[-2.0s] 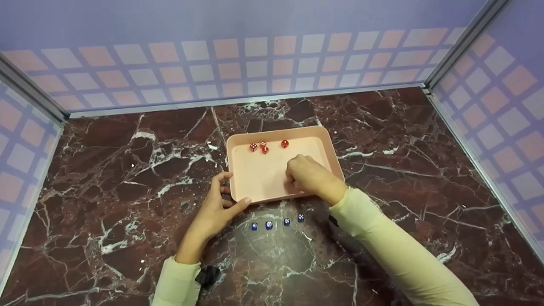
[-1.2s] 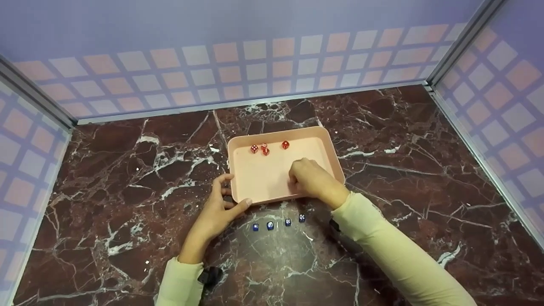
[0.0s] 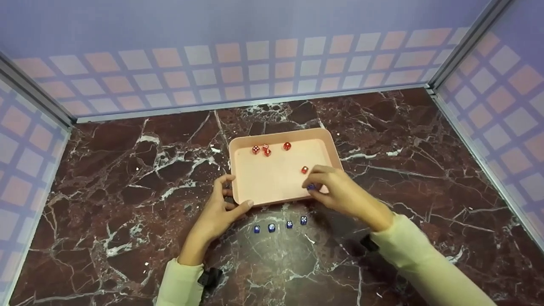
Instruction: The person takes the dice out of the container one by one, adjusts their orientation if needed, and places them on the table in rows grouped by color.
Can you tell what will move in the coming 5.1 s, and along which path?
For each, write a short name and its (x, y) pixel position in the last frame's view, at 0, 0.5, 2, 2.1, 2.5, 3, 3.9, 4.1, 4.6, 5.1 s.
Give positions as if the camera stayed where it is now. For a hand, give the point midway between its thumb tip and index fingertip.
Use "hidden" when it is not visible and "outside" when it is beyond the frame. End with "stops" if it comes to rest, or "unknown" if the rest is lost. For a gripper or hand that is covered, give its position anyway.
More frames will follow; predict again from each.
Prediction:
blue die: (312, 187) (319, 207) (317, 218) stops
red die: (304, 170) (304, 170) (304, 170) (304, 170) (304, 170) (304, 170) (305, 174) (305, 175) (305, 176) (279, 226)
right hand: (304, 186) (313, 205) (306, 217) (305, 215) (309, 191) (302, 170) (305, 174) (306, 175) (299, 177) (274, 226)

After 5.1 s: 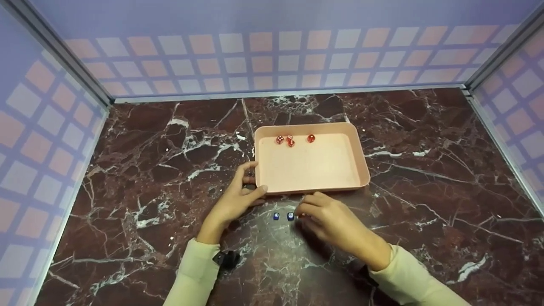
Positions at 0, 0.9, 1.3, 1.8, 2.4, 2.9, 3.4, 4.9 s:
red die: (299, 215) (278, 232) stops
red die: (311, 138) (311, 138) (311, 138) (311, 138) (311, 138) (311, 139) (310, 140) (311, 158)
right hand: (294, 214) (272, 229) (270, 230) (272, 205) (301, 148) (307, 143) (305, 140) (307, 155)

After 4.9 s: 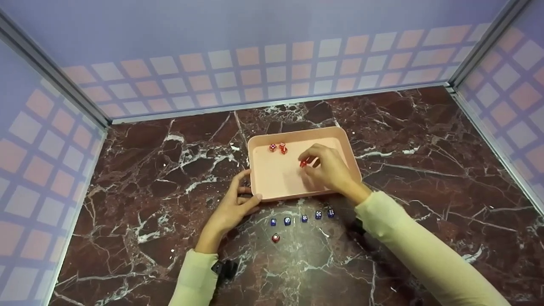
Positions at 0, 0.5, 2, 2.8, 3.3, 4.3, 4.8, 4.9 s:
red die: (303, 163) (298, 184) (291, 235) stops
right hand: (299, 161) (294, 181) (285, 234) (278, 213) (288, 161) (280, 153) stops

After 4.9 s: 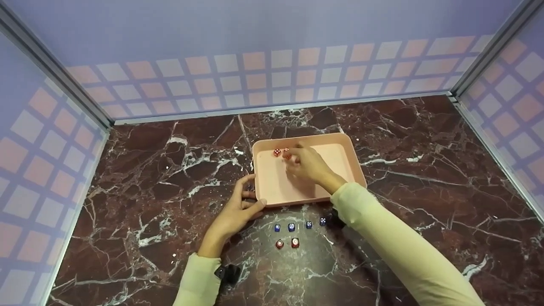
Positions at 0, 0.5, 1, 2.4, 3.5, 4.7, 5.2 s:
red die: (288, 156) (291, 162) (294, 168) (301, 177) (311, 236) stops
right hand: (283, 159) (286, 167) (289, 171) (296, 176) (310, 234) (308, 236) (299, 216)

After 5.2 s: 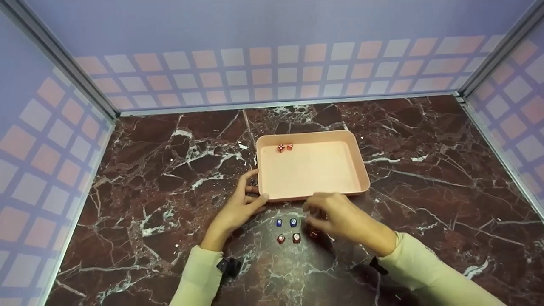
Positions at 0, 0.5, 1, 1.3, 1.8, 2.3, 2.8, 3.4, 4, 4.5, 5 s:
red die: (280, 148) (280, 148) (280, 148) (280, 148) (280, 148) (279, 149) (284, 155) (287, 160) (293, 173) (316, 196) (328, 216)
right hand: (301, 212) (296, 170) (286, 153) (281, 150) (279, 145) (273, 146) (279, 155) (282, 159) (286, 171) (310, 195) (321, 215)

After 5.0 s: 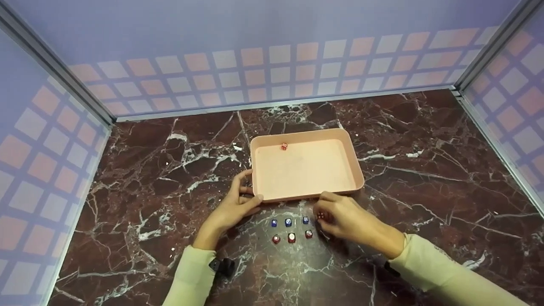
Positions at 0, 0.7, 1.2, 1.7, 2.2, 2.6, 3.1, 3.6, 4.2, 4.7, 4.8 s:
red die: (322, 215) (323, 228) stops
red die: (284, 146) (284, 146) (284, 146) (284, 146) (284, 146) (284, 146) (285, 147) (289, 149) (294, 149) (308, 166) (313, 172)
right hand: (315, 215) (317, 227) (316, 228) (303, 210) (291, 160) (283, 147) (281, 144) (286, 151) (288, 148) (303, 161) (307, 167)

